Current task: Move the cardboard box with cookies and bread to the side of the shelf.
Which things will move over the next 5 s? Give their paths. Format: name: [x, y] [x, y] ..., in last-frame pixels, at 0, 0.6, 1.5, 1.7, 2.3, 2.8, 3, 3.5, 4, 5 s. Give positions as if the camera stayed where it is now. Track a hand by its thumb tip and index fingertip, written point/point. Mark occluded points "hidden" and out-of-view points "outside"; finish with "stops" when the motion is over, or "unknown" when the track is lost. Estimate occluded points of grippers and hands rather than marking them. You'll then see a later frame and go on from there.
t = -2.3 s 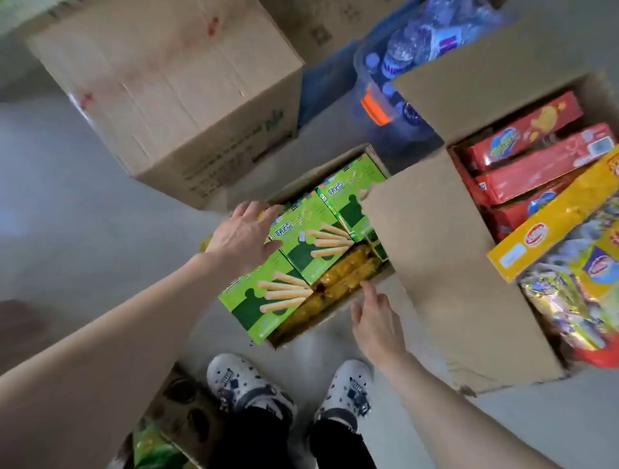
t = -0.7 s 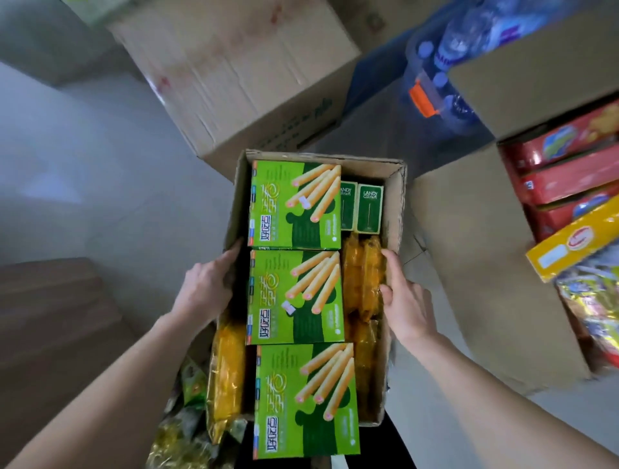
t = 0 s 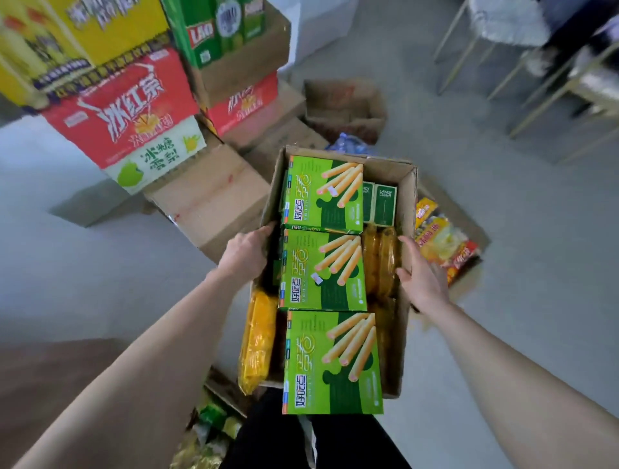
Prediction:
cardboard box with green cookie cartons and bread: [331, 276] [535, 338] outside outside outside outside outside outside outside outside
left hand: [258, 248]/[275, 218] [493, 262]/[526, 241] outside outside outside outside outside outside outside outside
right hand: [397, 268]/[401, 235] outside outside outside outside outside outside outside outside outside

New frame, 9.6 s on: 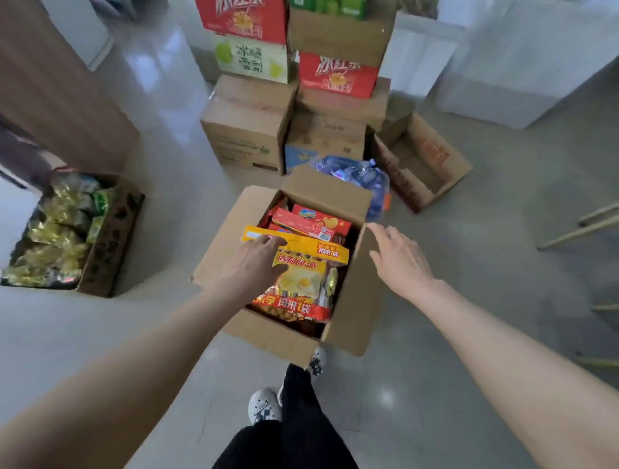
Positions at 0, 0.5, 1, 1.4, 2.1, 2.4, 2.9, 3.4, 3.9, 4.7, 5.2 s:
flapped cardboard box with red cookie cartons and yellow cake bag: [295, 266] [295, 266] [282, 270] [295, 262] [299, 272] [303, 279] [300, 272] [294, 277] [328, 308] outside outside
left hand: [287, 262]/[285, 238] [339, 262]/[345, 246] [344, 270]/[349, 257] [324, 247]/[326, 234] [240, 228]/[232, 214] [229, 217]/[216, 207] [249, 216]/[264, 201] [245, 219]/[258, 212] [307, 218]/[331, 216] outside outside
right hand: [373, 250]/[372, 224] [372, 264]/[379, 256] [379, 271]/[395, 277] [365, 256]/[379, 242] [296, 253]/[312, 252] [299, 252]/[313, 250] [326, 252]/[333, 239] [342, 274]/[354, 250] [395, 391]/[437, 373] outside unknown

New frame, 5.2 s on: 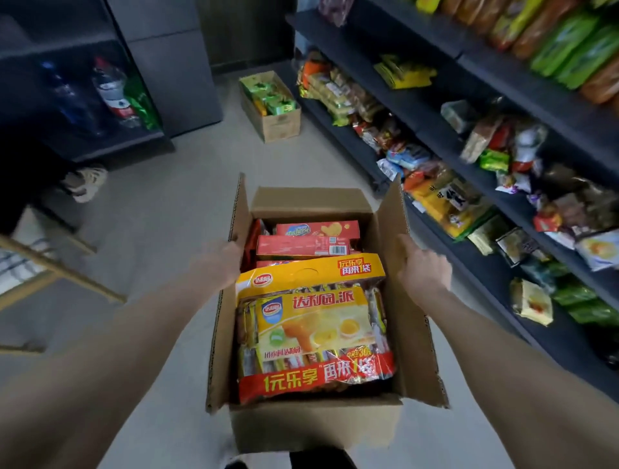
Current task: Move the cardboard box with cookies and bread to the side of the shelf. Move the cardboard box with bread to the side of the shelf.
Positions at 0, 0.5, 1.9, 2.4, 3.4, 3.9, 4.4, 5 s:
flapped cardboard box with red cookie cartons and yellow cake bag: [311, 308] [348, 250] [357, 240] [359, 234] [361, 219] [361, 219] hidden hidden
left hand: [235, 260]/[236, 249] [297, 160]/[303, 150] [343, 171]/[339, 162] [348, 154]/[347, 153] [496, 74]/[526, 50] outside unknown
right hand: [410, 262]/[403, 231] [429, 158]/[424, 136] [400, 154]/[396, 141] [409, 143]/[407, 137] [565, 96]/[575, 72] unknown

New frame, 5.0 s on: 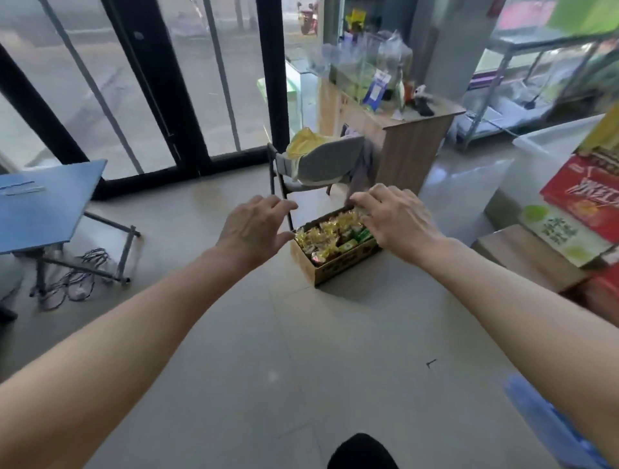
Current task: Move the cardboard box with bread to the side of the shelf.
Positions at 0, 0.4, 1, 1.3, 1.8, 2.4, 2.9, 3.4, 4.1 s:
long cardboard box with gold-tied bread bags: [336, 244] [336, 244] [336, 244] [336, 244] [338, 257] [362, 287] [371, 289] [426, 277] [464, 419]
left hand: [294, 235]/[294, 204] [348, 188]/[347, 175] [344, 226]/[344, 221] [342, 250]/[342, 245] [346, 248]/[350, 245] [351, 246]/[354, 240] [355, 243]/[363, 236] [408, 209]/[428, 204] [530, 312]/[583, 338]
right hand: [364, 219]/[356, 197] [389, 185]/[385, 174] [366, 228]/[363, 224] [356, 241]/[355, 239] [361, 255]/[361, 256] [390, 273]/[392, 270] [408, 273]/[408, 268] [474, 267]/[480, 263] outside

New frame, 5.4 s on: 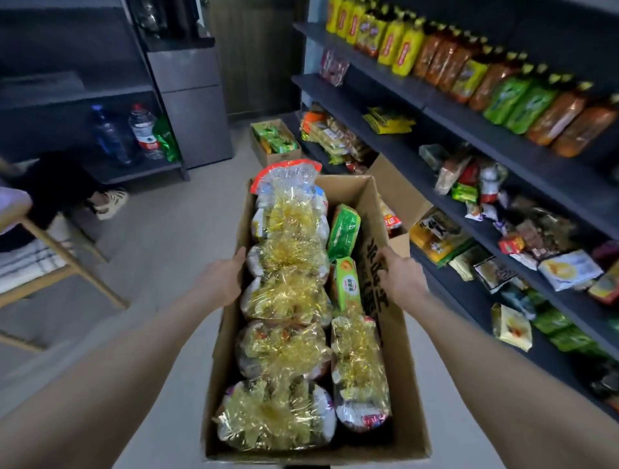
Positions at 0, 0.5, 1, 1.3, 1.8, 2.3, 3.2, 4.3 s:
flapped cardboard box with red cookie cartons and yellow cake bag: [395, 211] [395, 211] [395, 211] [395, 211] [395, 211] [395, 211] [395, 211] [385, 233]
long cardboard box with gold-tied bread bags: [311, 309] [295, 204] [288, 141] [287, 141] [281, 176] [287, 196] stops
left hand: [231, 281]/[239, 243] [242, 159]/[245, 138] [255, 89]/[260, 75] [262, 90]/[268, 79] [272, 132]/[283, 128] [287, 160]/[294, 153] [331, 169]/[337, 169] [370, 212]/[370, 217]
right hand: [390, 269]/[381, 255] [344, 149]/[341, 141] [327, 100]/[326, 97] [325, 103]/[322, 101] [309, 155]/[315, 154] [310, 180]/[314, 181] [348, 181]/[354, 180] [372, 215]/[376, 209]

